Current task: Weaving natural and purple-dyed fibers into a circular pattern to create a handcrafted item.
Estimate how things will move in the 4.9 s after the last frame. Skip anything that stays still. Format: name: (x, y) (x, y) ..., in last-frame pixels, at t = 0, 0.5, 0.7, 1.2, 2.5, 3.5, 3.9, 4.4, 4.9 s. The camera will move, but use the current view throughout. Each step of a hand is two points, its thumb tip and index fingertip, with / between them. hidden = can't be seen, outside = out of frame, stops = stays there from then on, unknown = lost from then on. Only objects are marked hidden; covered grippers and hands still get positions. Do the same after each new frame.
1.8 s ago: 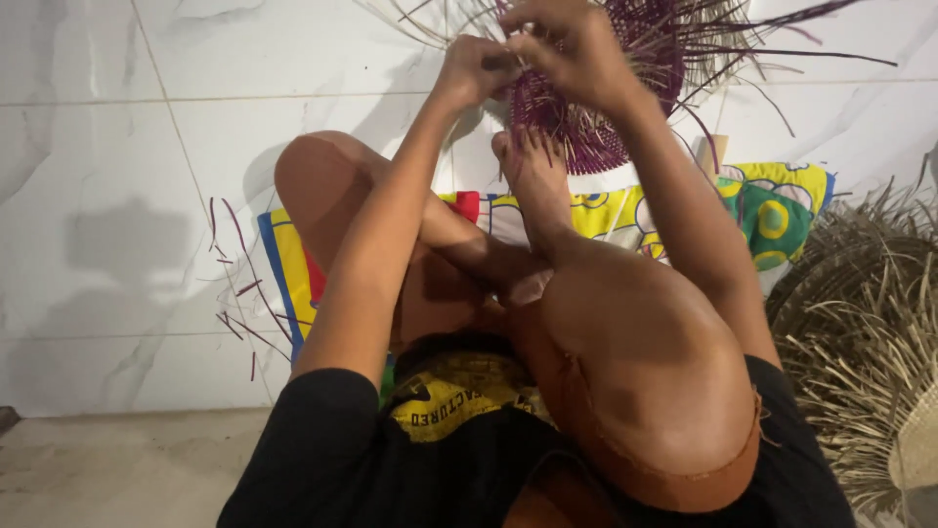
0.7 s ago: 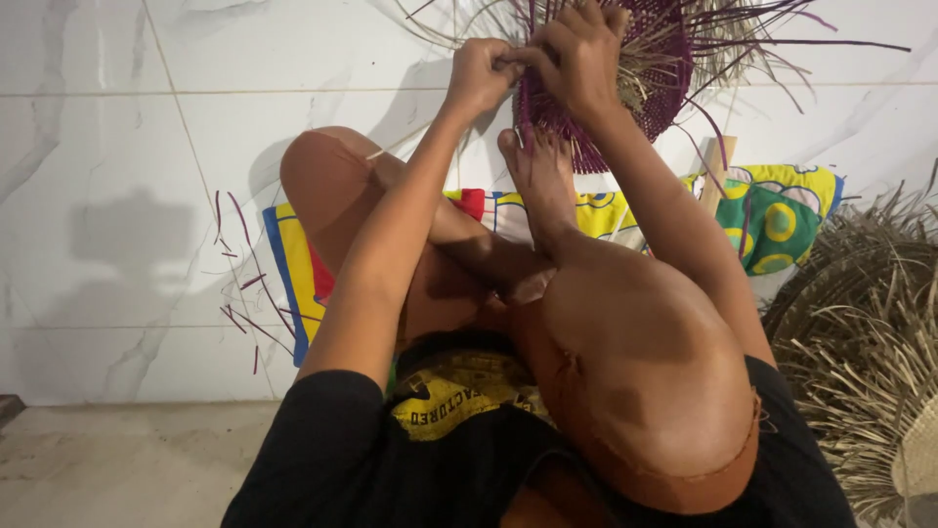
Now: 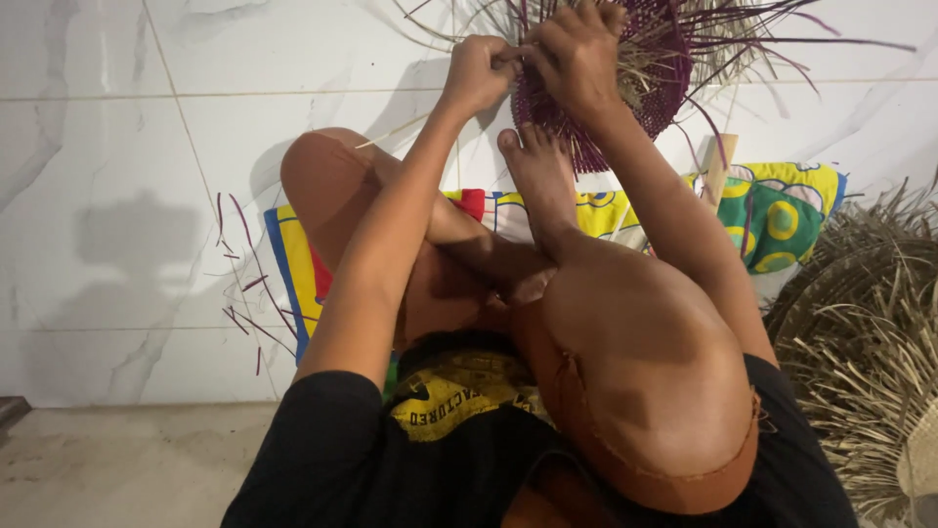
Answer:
left hand: (511, 69)/(512, 69) (521, 51)/(513, 61) (522, 52)/(517, 61) (526, 67)/(524, 65) (519, 62)/(521, 64) (521, 59)/(522, 61) (516, 64)/(522, 62) (520, 58)/(522, 58) (520, 66)/(528, 62)
right hand: (524, 49)/(535, 43) (522, 66)/(528, 61) (541, 51)/(547, 48) (590, 33)/(599, 35) (560, 50)/(559, 42) (545, 67)/(546, 48) (544, 49)/(539, 33) (533, 35)/(544, 31) (536, 55)/(541, 55)

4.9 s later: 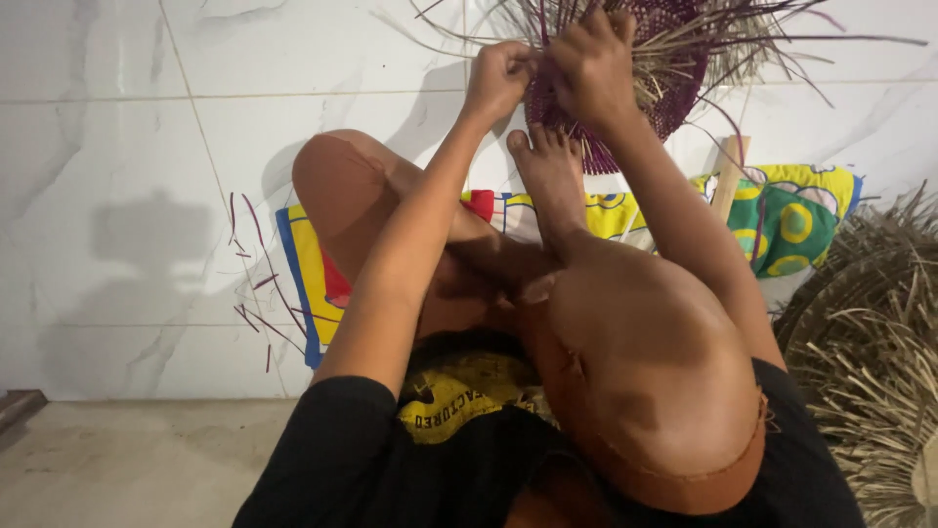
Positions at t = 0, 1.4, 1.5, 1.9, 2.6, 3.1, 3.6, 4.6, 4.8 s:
right hand: (546, 57)/(551, 57) (536, 51)/(539, 46) (540, 44)/(545, 39) (547, 47)/(554, 44) (544, 46)/(551, 31) (541, 80)/(544, 76) (552, 44)/(559, 37) (548, 66)/(543, 59) (548, 65)/(540, 55)

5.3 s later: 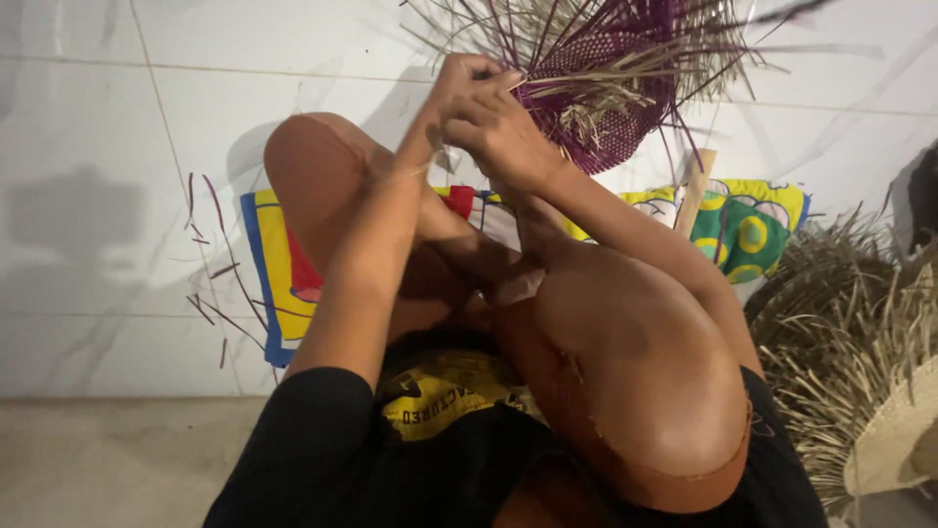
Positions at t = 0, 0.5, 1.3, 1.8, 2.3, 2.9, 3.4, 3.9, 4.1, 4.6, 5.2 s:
right hand: (453, 138)/(447, 134) (516, 64)/(515, 59) (506, 94)/(502, 85) (518, 69)/(530, 66) (533, 77)/(529, 74) (611, 52)/(609, 44) (526, 60)/(539, 59) (522, 69)/(528, 65) (521, 66)/(527, 61) (523, 63)/(531, 61) (537, 76)/(540, 73)

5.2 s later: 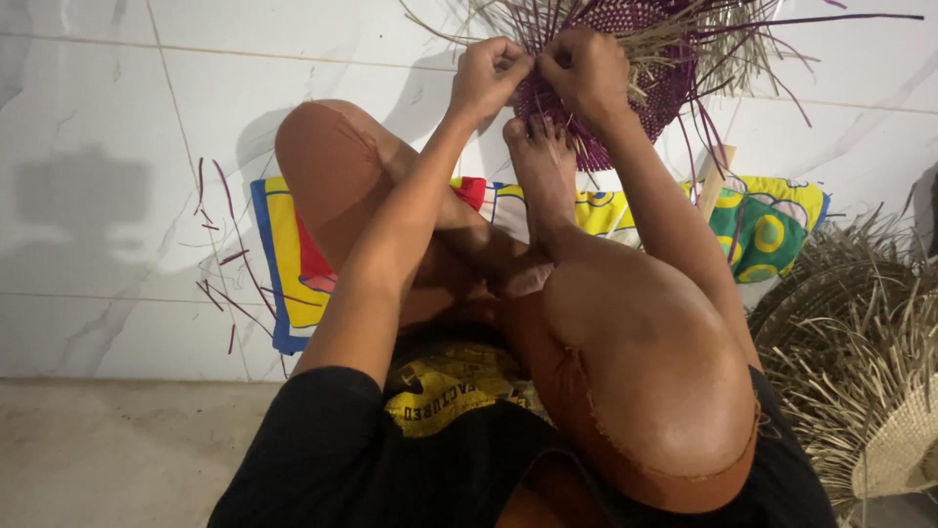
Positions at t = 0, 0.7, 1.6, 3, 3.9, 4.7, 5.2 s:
left hand: (525, 65)/(522, 71) (518, 65)/(523, 63) (522, 60)/(525, 58) (532, 55)/(530, 53) (531, 54)/(531, 57) (519, 70)/(524, 66) (502, 68)/(508, 65)
right hand: (550, 61)/(553, 58) (551, 38)/(551, 33) (531, 73)/(527, 61) (545, 60)/(542, 60) (542, 70)/(546, 70) (500, 88)/(488, 83) (514, 70)/(502, 60)

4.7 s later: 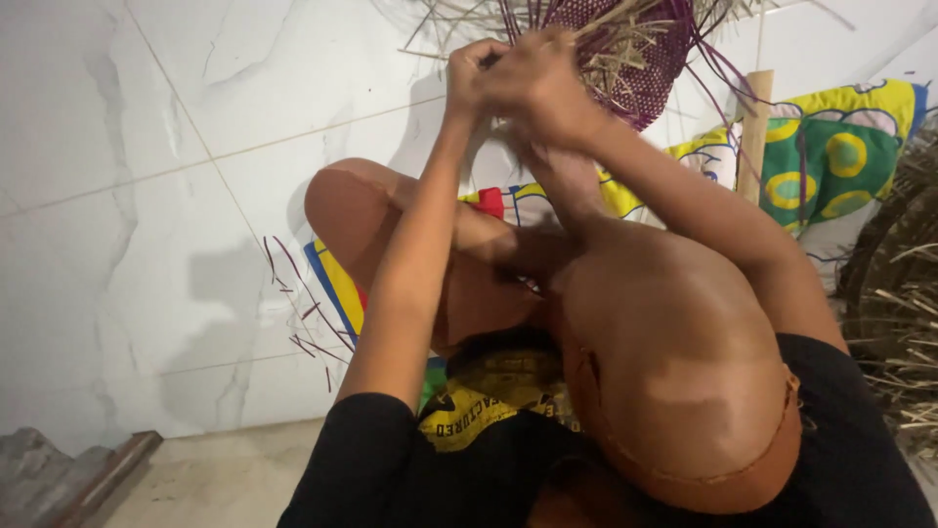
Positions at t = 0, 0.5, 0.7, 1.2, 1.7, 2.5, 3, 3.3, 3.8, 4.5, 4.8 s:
left hand: (513, 72)/(516, 66) (497, 75)/(502, 71) (499, 73)/(502, 72) (496, 73)/(500, 68) (496, 70)/(499, 69) (493, 47)/(493, 63) (502, 59)/(503, 60) stops
right hand: (488, 103)/(474, 104) (493, 84)/(477, 80) (516, 59)/(516, 52) (497, 57)/(515, 48) (510, 61)/(512, 56) (520, 58)/(518, 53) (556, 35)/(558, 21) (560, 44)/(587, 30) (534, 16)/(542, 26) (526, 50)/(531, 44) (561, 14)/(568, 12)

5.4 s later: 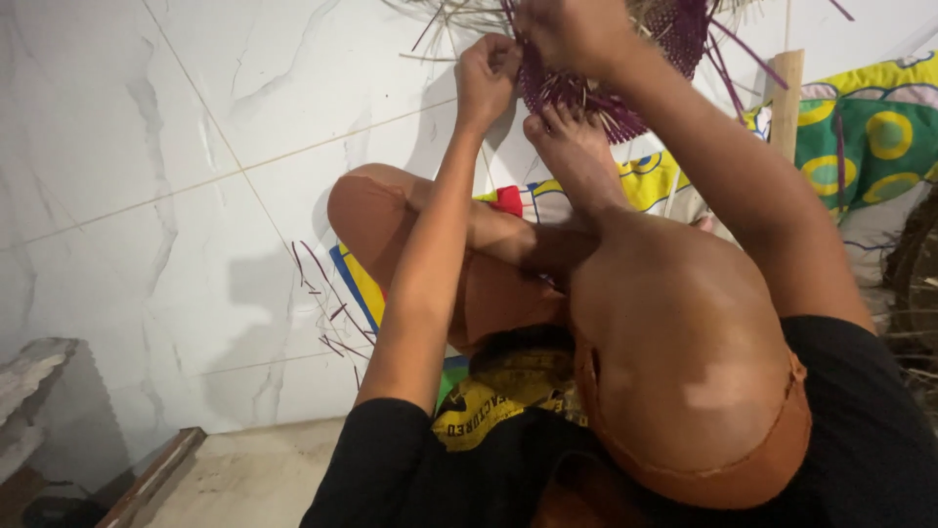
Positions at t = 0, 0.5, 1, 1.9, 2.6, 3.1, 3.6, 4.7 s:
left hand: (517, 55)/(519, 55) (518, 54)/(519, 47) (512, 56)/(518, 49) (513, 54)/(519, 46) (519, 54)/(523, 41) (526, 53)/(522, 38) (523, 51)/(523, 43) (512, 88)/(518, 76)
right hand: (533, 40)/(529, 38) (543, 79)/(519, 30) (527, 43)/(532, 36) (524, 37)/(532, 23) (527, 32)/(536, 19) (537, 33)/(540, 29) (541, 55)/(535, 48) (489, 132)/(479, 129)

